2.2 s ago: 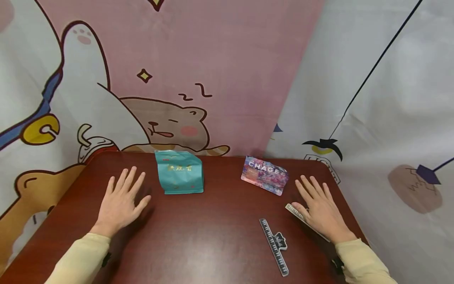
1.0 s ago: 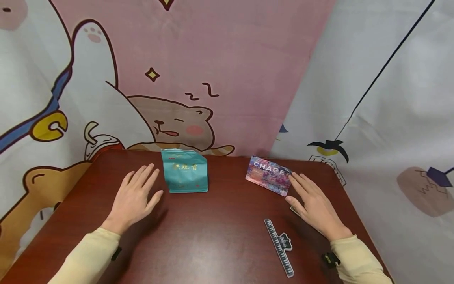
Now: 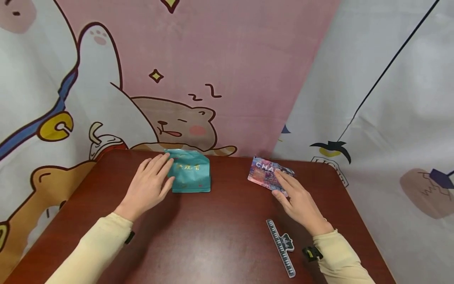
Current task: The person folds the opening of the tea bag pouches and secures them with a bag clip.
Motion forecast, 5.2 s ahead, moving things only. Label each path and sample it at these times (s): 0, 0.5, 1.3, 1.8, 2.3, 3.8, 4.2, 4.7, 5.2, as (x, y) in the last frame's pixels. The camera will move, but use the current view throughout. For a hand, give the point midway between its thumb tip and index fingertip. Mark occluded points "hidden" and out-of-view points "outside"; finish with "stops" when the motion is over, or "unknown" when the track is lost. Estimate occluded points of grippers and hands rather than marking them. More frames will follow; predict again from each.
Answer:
left hand: (178, 169) (181, 164) (184, 162) (187, 160) (189, 159) (193, 154) (194, 154) stops
right hand: (280, 183) (272, 181) (261, 179) (251, 176) (242, 174) (217, 168) (215, 165) (211, 162) (210, 162)

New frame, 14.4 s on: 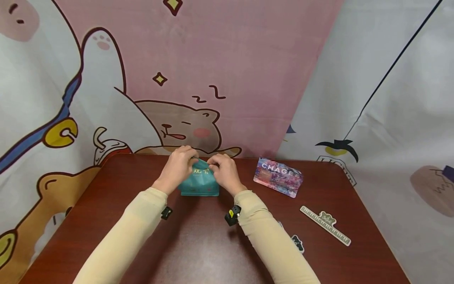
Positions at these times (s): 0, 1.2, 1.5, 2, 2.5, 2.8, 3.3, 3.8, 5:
right hand: (212, 165) (214, 167) (214, 167) (214, 167) (214, 167) (214, 166) (219, 168) (232, 173) (262, 197)

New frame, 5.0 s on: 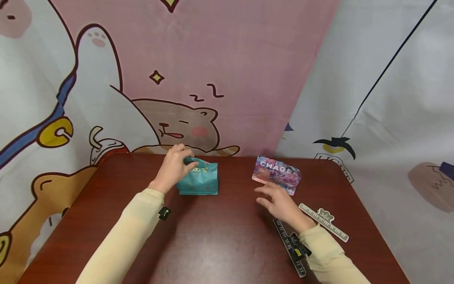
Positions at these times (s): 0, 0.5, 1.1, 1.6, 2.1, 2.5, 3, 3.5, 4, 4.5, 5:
black piano-key bag clip: (290, 248) (290, 248) (290, 248) (290, 248) (291, 243) (290, 243) (292, 241) (288, 237) (287, 231) (286, 223) (284, 215)
right hand: (260, 196) (278, 208) (294, 224) (297, 233) (300, 240) (299, 239) (296, 235) (295, 235) (294, 229) (293, 219) (292, 212)

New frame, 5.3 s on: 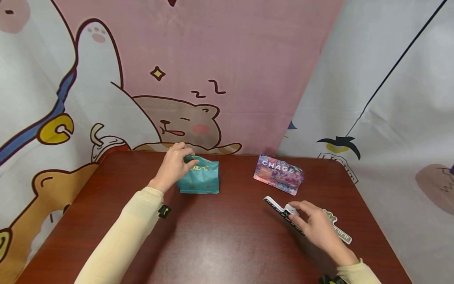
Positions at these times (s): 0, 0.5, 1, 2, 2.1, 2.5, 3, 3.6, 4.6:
black piano-key bag clip: (287, 215) (284, 212) (281, 207) (278, 202) (278, 201) (276, 198) (273, 196) (269, 192) (257, 185)
right hand: (294, 211) (293, 206) (290, 202) (288, 196) (287, 195) (285, 193) (283, 190) (278, 187) (267, 181)

